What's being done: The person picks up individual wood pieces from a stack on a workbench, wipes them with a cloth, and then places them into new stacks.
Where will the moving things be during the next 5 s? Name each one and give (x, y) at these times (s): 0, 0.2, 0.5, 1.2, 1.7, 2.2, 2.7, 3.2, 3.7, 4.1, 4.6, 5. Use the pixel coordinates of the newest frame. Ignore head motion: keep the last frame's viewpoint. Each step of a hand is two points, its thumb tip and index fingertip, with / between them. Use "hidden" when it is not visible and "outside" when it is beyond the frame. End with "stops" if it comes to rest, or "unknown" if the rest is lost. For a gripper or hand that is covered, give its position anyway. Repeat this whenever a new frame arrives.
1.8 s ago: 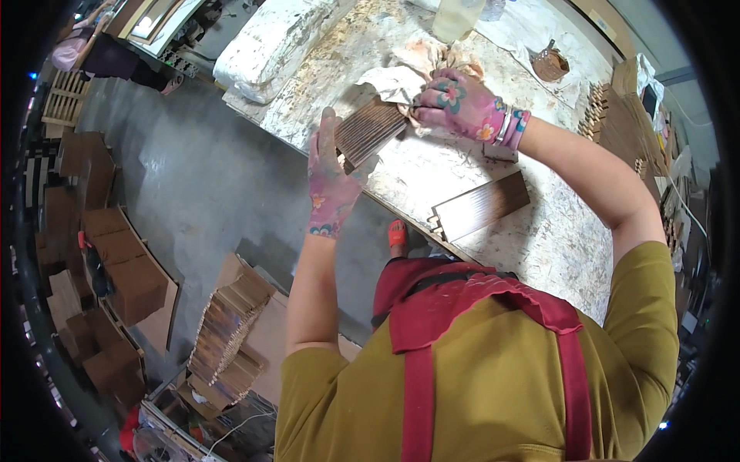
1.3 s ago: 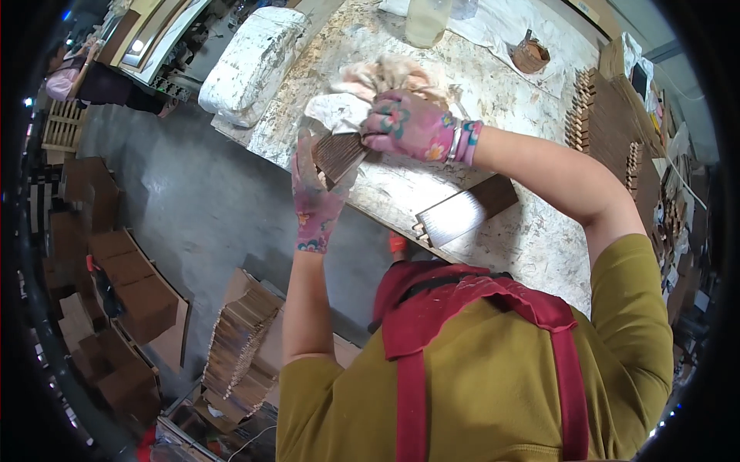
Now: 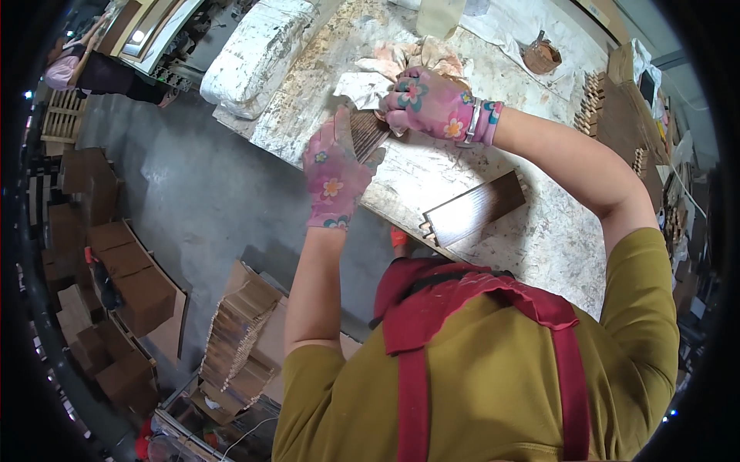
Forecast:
crumpled stained cloth: (399, 69) (388, 78) (454, 62) (472, 81) (490, 86) stops
small sanding block: (485, 133) (485, 133) (485, 133) (485, 133) (510, 117) (577, 182) (570, 214) (569, 226) (624, 242) (600, 177) (565, 207) (589, 238)
brown wooden slat with pegs: (474, 209) (474, 209) (474, 209) (474, 209) (481, 205) (450, 180) (404, 165) (427, 164) (478, 156) (457, 186) (456, 179) (476, 192)
left hand: (377, 148)/(341, 113) (373, 150)/(337, 114) (374, 150)/(338, 108) (368, 151)/(336, 106) (465, 229)/(469, 192) (444, 208)/(440, 185) (372, 191)/(404, 171) (422, 210)/(406, 156) (461, 205)/(456, 144) (441, 224)/(439, 173) (451, 188)/(449, 169) (469, 199)/(475, 187)
right hand: (397, 125)/(388, 120) (389, 137)/(381, 126) (446, 78)/(431, 72) (471, 115)/(464, 85) (484, 114)/(483, 96) (572, 167)/(558, 154) (555, 192)/(540, 179) (548, 191)/(525, 188) (571, 197)/(555, 168) (565, 145)/(555, 122) (541, 180)/(523, 167) (534, 221)/(528, 188)

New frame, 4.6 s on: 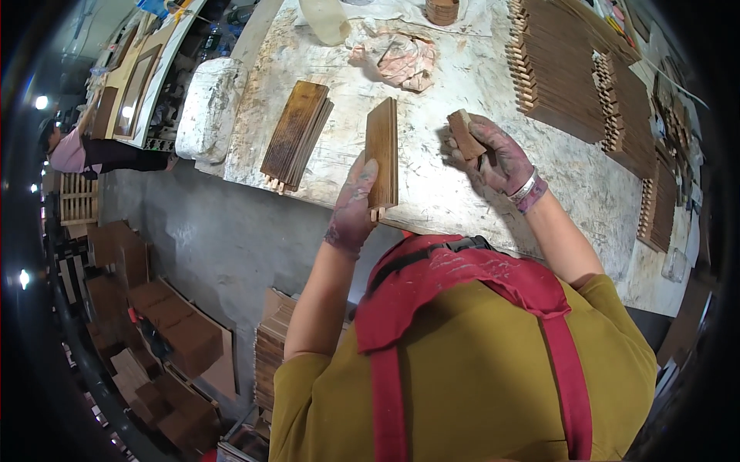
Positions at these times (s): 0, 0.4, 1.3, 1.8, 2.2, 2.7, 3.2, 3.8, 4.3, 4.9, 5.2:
small sanding block: (466, 135) (443, 147) (466, 103) (416, 193) (455, 32) (387, 212) (448, 38) (483, 88) (472, 101) (478, 147) (547, 194)
brown wooden slat with pegs: (382, 154) (397, 158) (401, 138) (398, 124) (404, 144) (393, 138) (409, 154) (281, 138) (293, 131) (301, 126) (301, 126)
left hand: (373, 163)/(377, 147) (388, 167)/(401, 154) (396, 179)/(375, 126) (394, 162)/(382, 127) (389, 176)/(391, 140) (396, 174)/(401, 187) (408, 184)/(421, 202) (261, 145)/(264, 129) (281, 137)/(258, 117) (319, 147)/(292, 107) (509, 143)/(521, 103)
right hand: (475, 124)/(455, 118) (449, 164)/(438, 134) (476, 125)/(467, 93) (443, 208)/(417, 188) (456, 50)/(448, 29) (409, 221)/(377, 205) (443, 54)/(438, 33) (488, 93)/(485, 76) (476, 107)/(474, 93) (485, 139)/(473, 133) (560, 191)/(544, 180)

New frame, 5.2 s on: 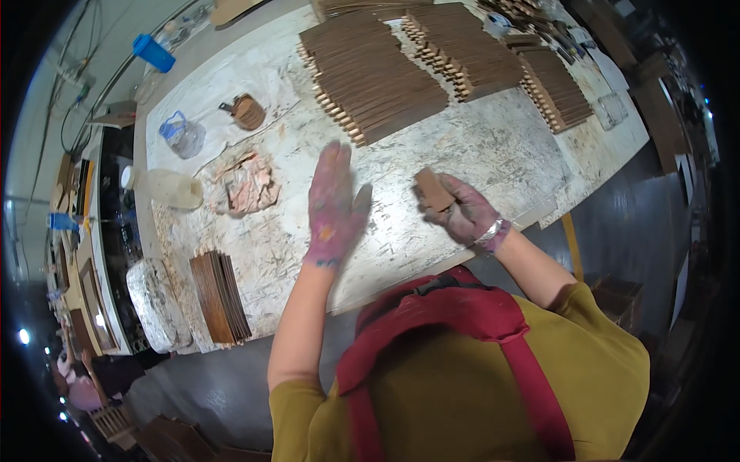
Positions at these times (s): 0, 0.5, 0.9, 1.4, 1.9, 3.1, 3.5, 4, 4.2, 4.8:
crumpled stained cloth: (245, 184) (245, 184) (245, 184) (245, 184) (245, 184) (245, 184) (245, 184) (243, 180) (365, 166) (372, 110)
small sanding block: (434, 189) (494, 180) (479, 180) (478, 167) (483, 166) (406, 241) (452, 196) (408, 224) (392, 247) (408, 216)
brown wooden slat with pegs: (402, 122) (412, 120) (408, 144) (405, 141) (409, 183) (409, 207) stops
brown wooden slat with pegs: hidden (400, 114) (395, 133) (398, 140) stops
left hand: (362, 187)/(344, 149) (379, 156)/(366, 130) (368, 155)/(355, 149) (388, 173)/(357, 144) (388, 225)/(363, 188) (384, 212)/(396, 187) (387, 212)/(395, 189) (247, 203)/(225, 183) (343, 185)/(340, 153) (373, 133)/(363, 107)
right hand: (443, 177)/(425, 178) (508, 172)/(492, 169) (490, 171)/(476, 168) (490, 160)/(478, 154) (491, 159)/(480, 155) (425, 243)/(414, 227) (458, 200)/(453, 192) (407, 236)/(397, 210) (392, 258)/(378, 240) (425, 223)/(409, 199)

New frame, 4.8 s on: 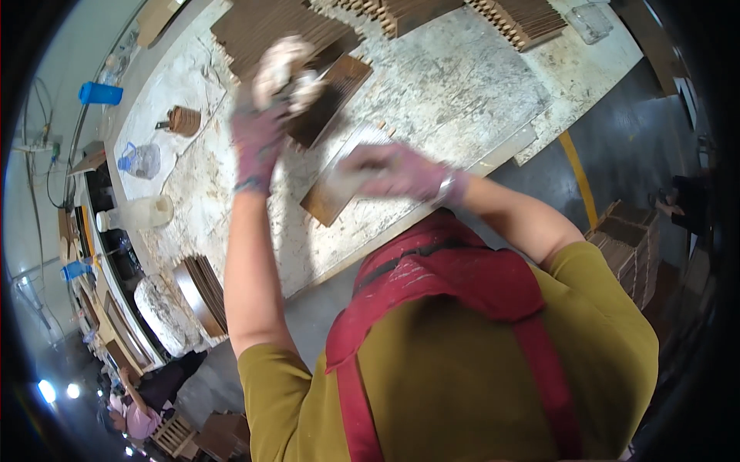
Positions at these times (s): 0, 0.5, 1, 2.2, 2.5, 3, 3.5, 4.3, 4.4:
crumpled stained cloth: (287, 76) (352, 186) (304, 212) (224, 200) stops
small sanding block: (347, 179) (335, 118) (324, 118) (308, 211) (295, 163) (386, 112) (401, 103) (426, 174) (429, 172)
brown wooden slat with pegs: (343, 176) (343, 176) (343, 176) (356, 166) (349, 176) (339, 178) (358, 195) (359, 184) (355, 184)
left hand: (294, 99)/(280, 75) (352, 222)/(344, 187) (294, 226)/(288, 212) (384, 176)/(373, 153) (390, 176)/(376, 155) (338, 200)/(320, 166) (367, 235)/(371, 203) (376, 194)/(369, 162) (381, 196)/(376, 166)
right hand: (364, 184)/(349, 159) (333, 124)/(326, 120) (332, 124)/(324, 116) (325, 208)/(308, 205) (303, 163)/(286, 162) (391, 98)/(385, 92) (412, 95)/(399, 92) (426, 176)/(427, 158) (427, 176)/(426, 157)

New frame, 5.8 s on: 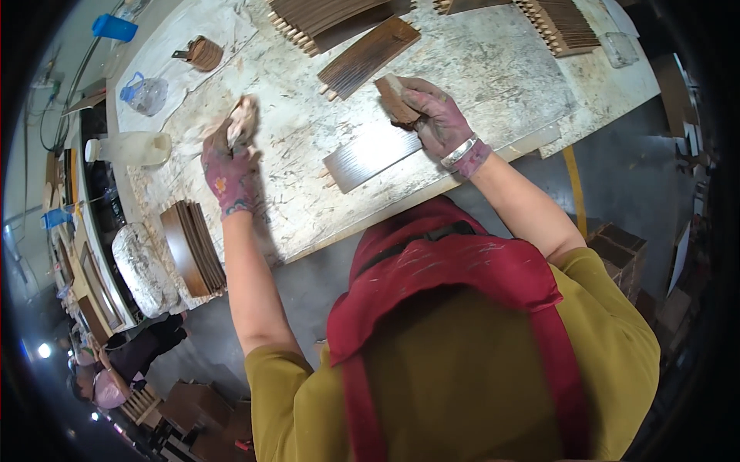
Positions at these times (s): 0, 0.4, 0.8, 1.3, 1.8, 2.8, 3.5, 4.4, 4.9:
crumpled stained cloth: (240, 122) (302, 151) (383, 110) (418, 106) (285, 99) (265, 100) stops
small sanding block: (395, 100) (397, 106) (317, 199) (322, 192) (394, 95) (469, 92) (478, 86) (473, 80) (365, 139)
brown wooden slat with pegs: (372, 155) (372, 155) (380, 154) (387, 152) (379, 152) (182, 240) hidden hidden hidden
brown wooden slat with pegs: (368, 57) (368, 57) (368, 57) (368, 57) (368, 57) (368, 57) (409, 85) (403, 99) (412, 100)
left hand: (251, 144)/(236, 122) (293, 199)/(295, 171) (421, 137)/(447, 129) (435, 116)/(448, 91) (274, 95)/(263, 55) (203, 238)/(161, 228) (403, 107)/(393, 67) (441, 139)/(436, 101) (465, 146)/(448, 115)
right hand: (408, 89)/(396, 80) (403, 107)/(391, 95) (320, 210)/(304, 188) (324, 204)/(314, 184) (388, 107)/(387, 97) (481, 90)/(467, 79) (489, 79)/(478, 74) (481, 90)/(475, 77) (381, 135)/(367, 133)

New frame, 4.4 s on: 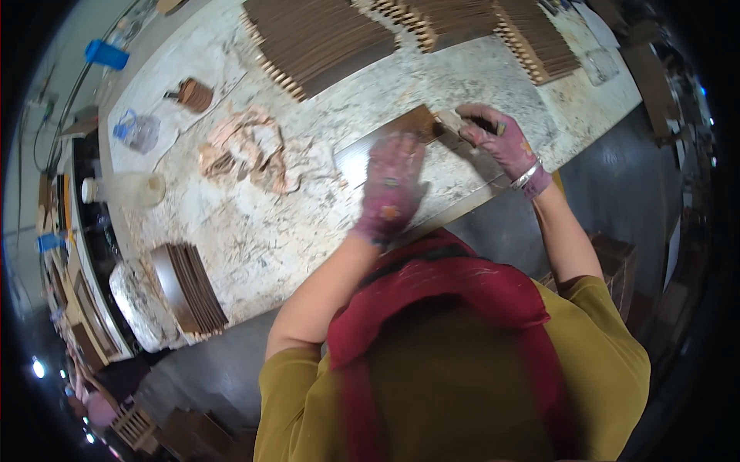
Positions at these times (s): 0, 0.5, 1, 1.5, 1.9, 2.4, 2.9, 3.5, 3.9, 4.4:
small sanding block: (452, 122) (351, 187) (374, 82) (383, 173) (487, 126) (429, 91) (458, 144) (436, 97) (343, 181) (378, 93)
left hand: (423, 180)/(417, 145) (446, 185)/(429, 155) (398, 165)/(387, 138) (353, 159)/(355, 139) (382, 175)/(375, 139) (387, 158)/(379, 119) (404, 166)/(398, 134) (430, 180)/(412, 142) (432, 184)/(417, 159) (374, 182)/(342, 144)
right hand: (460, 133)/(454, 118) (365, 183)/(352, 182) (382, 99)/(370, 78) (397, 173)/(380, 167) (490, 132)/(489, 115) (436, 91)/(433, 84) (458, 144)/(455, 130) (429, 100)/(427, 96) (350, 185)/(345, 174) (379, 97)/(384, 86)

